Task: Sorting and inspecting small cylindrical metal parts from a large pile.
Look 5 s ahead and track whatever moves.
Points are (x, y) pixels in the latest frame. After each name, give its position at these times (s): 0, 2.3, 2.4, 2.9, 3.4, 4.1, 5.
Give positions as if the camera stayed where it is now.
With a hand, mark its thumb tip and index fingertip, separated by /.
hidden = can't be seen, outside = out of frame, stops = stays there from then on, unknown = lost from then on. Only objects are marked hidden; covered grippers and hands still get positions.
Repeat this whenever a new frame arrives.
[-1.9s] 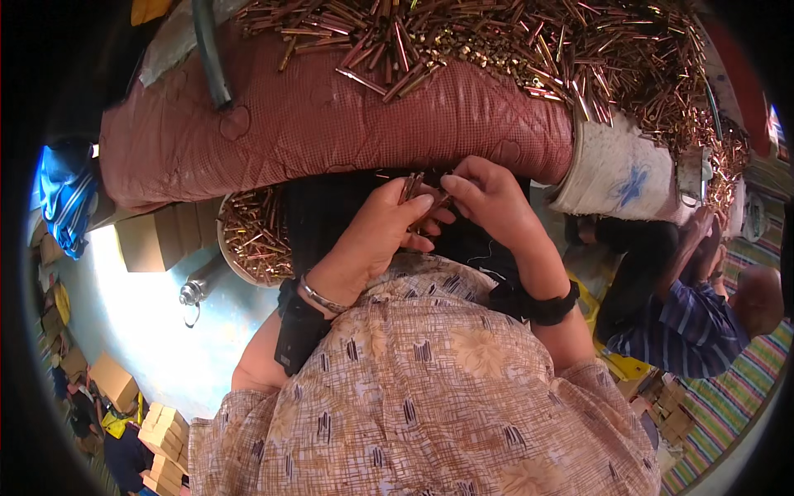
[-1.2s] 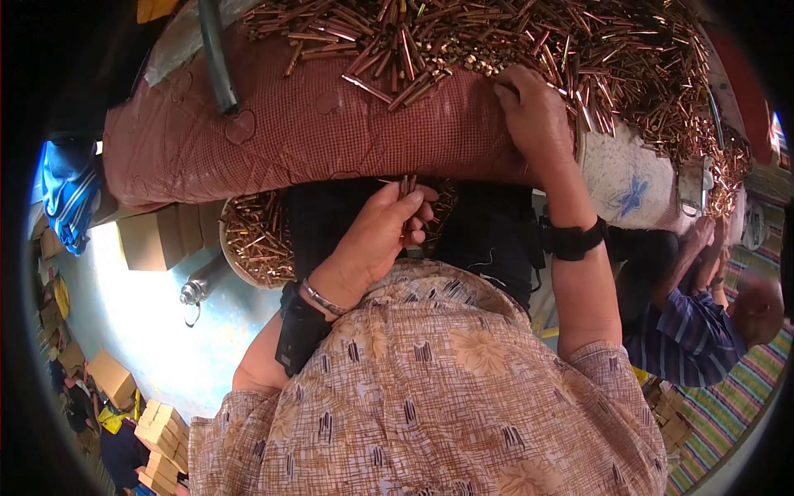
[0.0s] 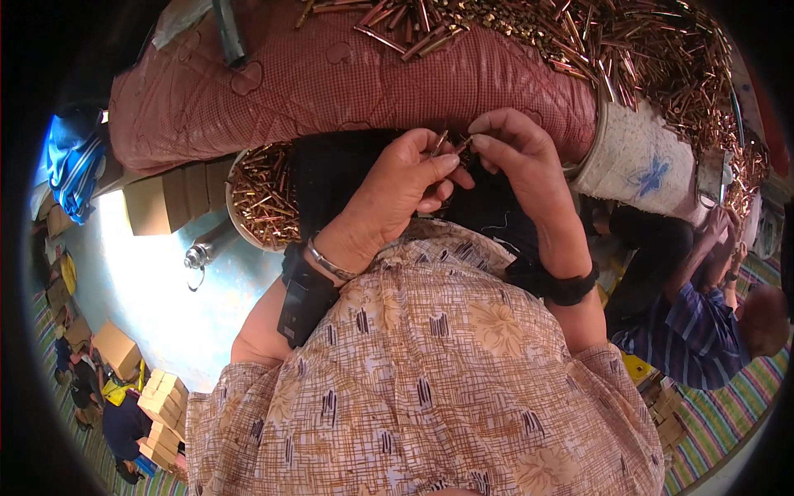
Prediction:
left hand: (454, 156)/(455, 152) (454, 165)/(454, 164) (451, 165)/(450, 164) (436, 159)/(445, 156) (437, 153)/(447, 156) (450, 158)/(466, 168) (454, 165)/(460, 176)
right hand: (480, 142)/(475, 130) (468, 139)/(476, 152) (479, 121)/(486, 135) (506, 34)/(524, 39) (520, 61)/(523, 55) (471, 139)/(464, 129) (454, 142)/(464, 148)

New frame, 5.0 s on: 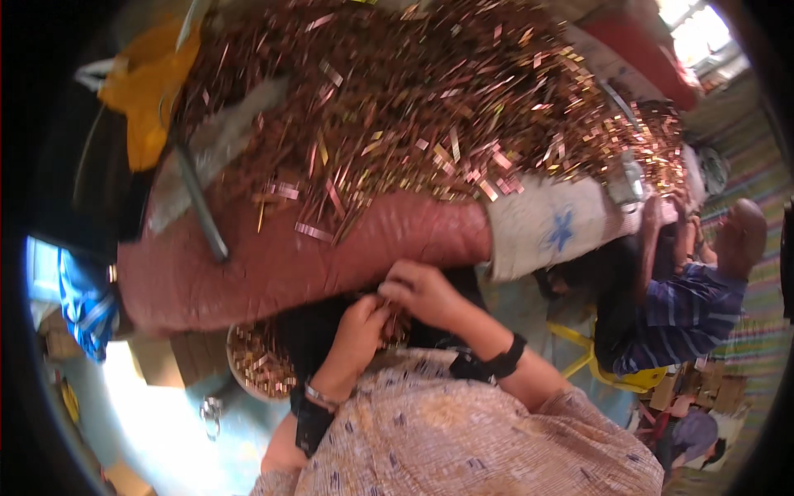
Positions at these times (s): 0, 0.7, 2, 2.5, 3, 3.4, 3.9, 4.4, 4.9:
left hand: (391, 305)/(399, 311) (402, 309)/(408, 313) (381, 316)/(382, 307) (389, 325)/(397, 260) unknown
right hand: (386, 289)/(395, 290) (399, 290)/(408, 292) (443, 208)/(446, 203) (444, 207)/(449, 205) (440, 204)/(445, 203) (445, 203)/(449, 202) (448, 210)/(452, 207) stops

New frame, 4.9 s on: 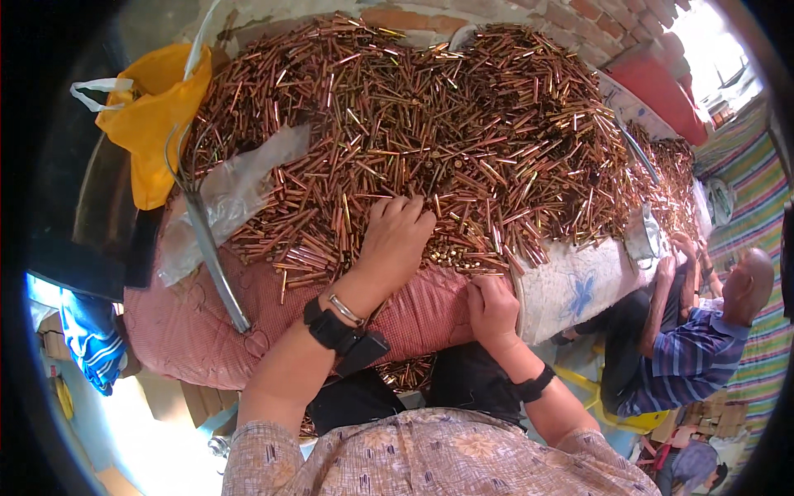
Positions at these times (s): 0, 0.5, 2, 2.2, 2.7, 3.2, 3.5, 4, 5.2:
left hand: (420, 233)/(430, 214) (422, 241)/(416, 229) (415, 241)/(411, 233) (416, 237)/(412, 230) (419, 234)/(411, 225) (416, 244)/(406, 238) (410, 235)/(400, 231) (407, 229)/(401, 223) (412, 188)/(417, 192)
right hand: (475, 286)/(478, 281) (465, 159)/(465, 147) (427, 126)/(436, 102) (435, 121)/(442, 107) (422, 127)/(423, 127) (398, 187)/(396, 173) (427, 133)/(432, 124) (416, 141)/(418, 133) (452, 178)/(446, 170)

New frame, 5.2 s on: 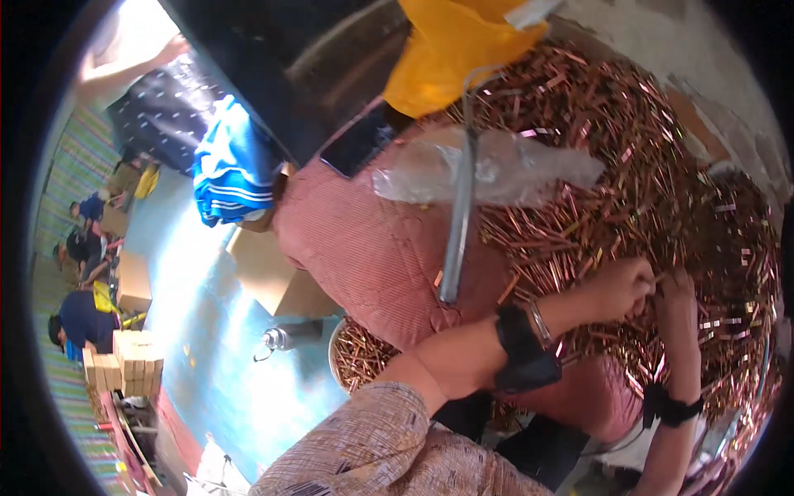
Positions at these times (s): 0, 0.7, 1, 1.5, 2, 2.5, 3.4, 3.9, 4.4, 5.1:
bunch of copper-colored anchor bolts: hidden hidden (637, 259) (638, 277) (637, 291) (643, 299) (638, 311) (652, 311) (644, 281) (636, 273)
copper-colored metal sleeve: hidden hidden (661, 287) (663, 297) (667, 297) (672, 297) (666, 310) hidden hidden hidden
left hand: (648, 286)/(648, 292) (634, 274)/(631, 272) (637, 273)/(639, 276) (642, 294)/(639, 291) (639, 309)/(636, 307) (639, 305)/(642, 315) (634, 317)/(631, 326) (648, 314)/(642, 313) (644, 285)/(644, 296) (638, 284)/(640, 283)
right hand: (666, 294)/(666, 285) (648, 282)/(650, 274) (665, 291)/(665, 282) (663, 298)/(662, 291) (647, 330)/(652, 321) (680, 301)/(680, 305) (673, 312)/(669, 314) (643, 316)/(644, 315) (674, 297)/(681, 291) (658, 292)/(657, 288)

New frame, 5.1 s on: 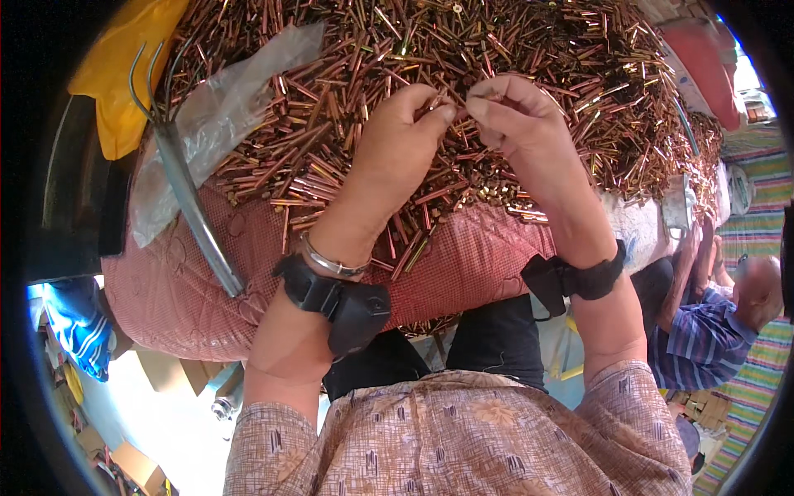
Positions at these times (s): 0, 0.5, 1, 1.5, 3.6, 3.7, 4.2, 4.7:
bunch of copper-colored anchor bolts: (438, 99) (411, 86) (438, 95) (442, 104) (422, 92) (421, 91) (426, 88) (448, 108)
thin brass bolt: hidden hidden hidden hidden hidden (488, 64) (470, 107) hidden
left hand: (448, 109)/(453, 107) (430, 92)/(445, 102) (452, 102)/(458, 105) (457, 118)/(469, 126) (441, 99)/(448, 108) (444, 99)/(448, 107) (435, 97)/(434, 91) (456, 120)/(441, 114)
right hand: (478, 101)/(476, 99) (472, 103)/(480, 97) (493, 98)/(496, 101) (545, 68)/(529, 63) (473, 68)/(482, 58) (494, 71)/(501, 67) (502, 119)/(501, 121) (496, 149)/(486, 144)

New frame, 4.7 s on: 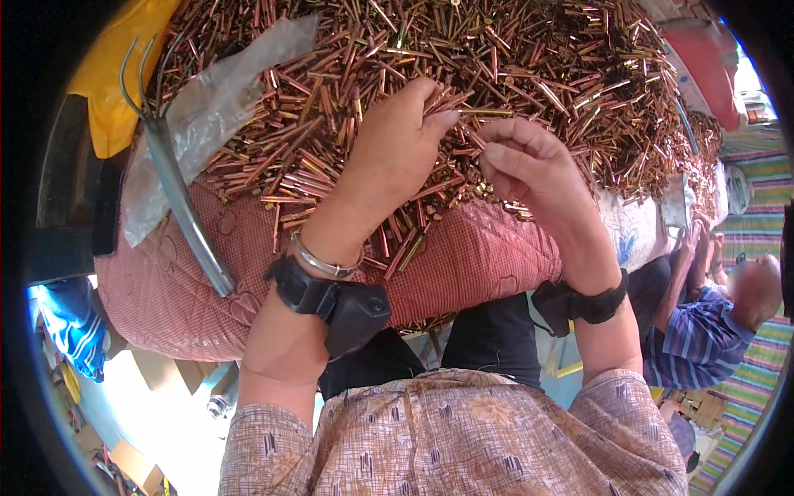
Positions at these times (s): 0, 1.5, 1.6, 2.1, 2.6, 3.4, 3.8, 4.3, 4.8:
bunch of copper-colored anchor bolts: (443, 102) (453, 108) (454, 108) (436, 91) (450, 101) (439, 103) (438, 100) (448, 109) (457, 115)
copper-colored metal sleeve: (478, 139) (494, 116) (489, 117) hidden hidden hidden hidden hidden hidden
thin brass bolt: hidden hidden hidden (502, 93) (492, 123) (478, 108) (471, 100) (482, 111) hidden
copper-colored metal sleeve: hidden hidden hidden hidden hidden (512, 92) (493, 108) (518, 90) (491, 129)
left hand: (452, 114)/(436, 107) (474, 122)/(475, 130) (469, 119)/(471, 130) (456, 106)/(460, 117) (453, 112)/(451, 105) (458, 123)/(457, 121) (459, 118)/(461, 112) (468, 129)/(472, 124) (481, 135)/(479, 134)
right hand: (493, 144)/(483, 139) (486, 126)/(481, 126) (469, 138)/(469, 132) (503, 95)/(517, 88) (521, 143)/(529, 142) (526, 101)/(528, 89) (505, 119)/(505, 113) (547, 82)/(535, 78) (506, 105)/(499, 112)

